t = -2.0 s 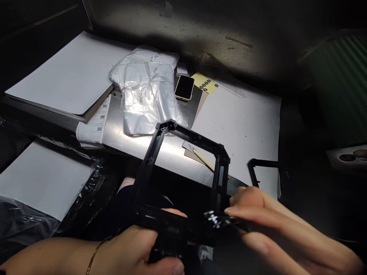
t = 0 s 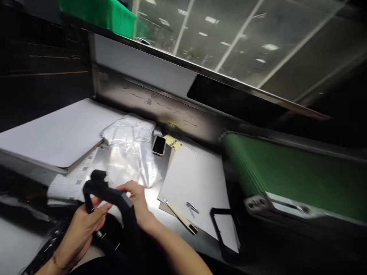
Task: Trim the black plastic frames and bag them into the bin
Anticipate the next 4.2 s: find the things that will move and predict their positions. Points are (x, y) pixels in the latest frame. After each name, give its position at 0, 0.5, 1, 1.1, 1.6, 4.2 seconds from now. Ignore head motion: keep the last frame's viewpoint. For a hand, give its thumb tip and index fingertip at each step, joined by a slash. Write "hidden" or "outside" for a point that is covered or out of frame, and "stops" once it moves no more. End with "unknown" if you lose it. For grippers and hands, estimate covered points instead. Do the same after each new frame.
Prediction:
black plastic frame: (114, 218) (122, 249) outside outside outside hidden
clear plastic bag: hidden (161, 258) (172, 267) (170, 263) (160, 268) hidden
right hand: (115, 186)/(114, 191) (204, 245)/(201, 261) (193, 246)/(192, 259) (180, 253)/(180, 264) outside unknown

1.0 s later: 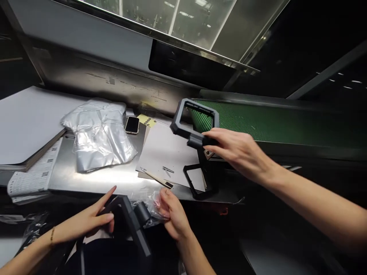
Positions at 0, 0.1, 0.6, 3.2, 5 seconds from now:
black plastic frame: (118, 233) (123, 239) (128, 231) hidden hidden
clear plastic bag: (146, 208) (143, 204) (139, 214) hidden hidden
left hand: (115, 216)/(117, 189) (122, 221)/(126, 194) (121, 212)/(125, 202) unknown
right hand: (161, 189)/(162, 198) (149, 195)/(152, 203) (148, 222)/(141, 219) unknown

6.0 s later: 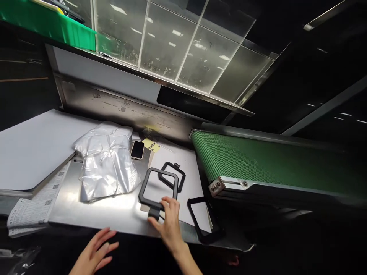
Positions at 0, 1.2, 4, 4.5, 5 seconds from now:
metal nail clipper: (171, 203) (171, 203) hidden hidden outside
black plastic frame: (159, 190) (119, 231) (125, 257) (128, 258) (128, 258)
right hand: (152, 214)/(159, 201) (117, 259)/(122, 235) unknown

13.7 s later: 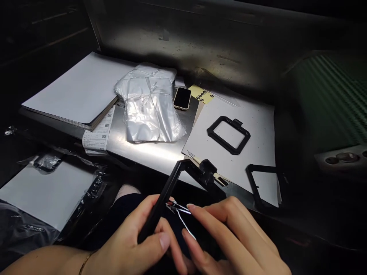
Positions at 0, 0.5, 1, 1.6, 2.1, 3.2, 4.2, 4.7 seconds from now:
metal nail clipper: (180, 212) (173, 213) (177, 214) (194, 210) (191, 205) (212, 188) hidden hidden
black plastic frame: (186, 212) (180, 210) (183, 212) (191, 218) (194, 212) (191, 213) hidden hidden
left hand: (174, 229)/(179, 209) (172, 230)/(179, 211) (178, 232)/(178, 210) (178, 219)/(175, 202) (186, 221)/(181, 199) (165, 209)/(175, 195) unknown
right hand: (191, 234)/(186, 213) (185, 223)/(178, 212) (195, 220)/(183, 212) (208, 224)/(202, 205) (202, 217)/(198, 203) (220, 191)/(211, 184) unknown

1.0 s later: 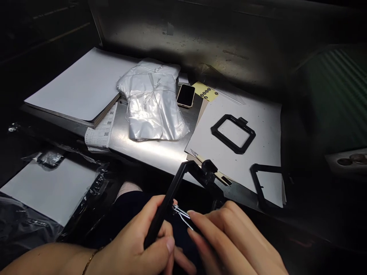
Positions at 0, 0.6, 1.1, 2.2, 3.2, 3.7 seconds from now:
metal nail clipper: (183, 215) (200, 211) (197, 205) (218, 188) hidden hidden
black plastic frame: (188, 212) (197, 218) (200, 212) (197, 213) hidden hidden
left hand: (184, 234)/(183, 210) (184, 220)/(179, 201) (193, 222)/(185, 198) (170, 209)/(179, 194) unknown
right hand: (201, 222)/(189, 213) (215, 226)/(210, 206) (209, 218)/(205, 204) (228, 192)/(218, 184) unknown

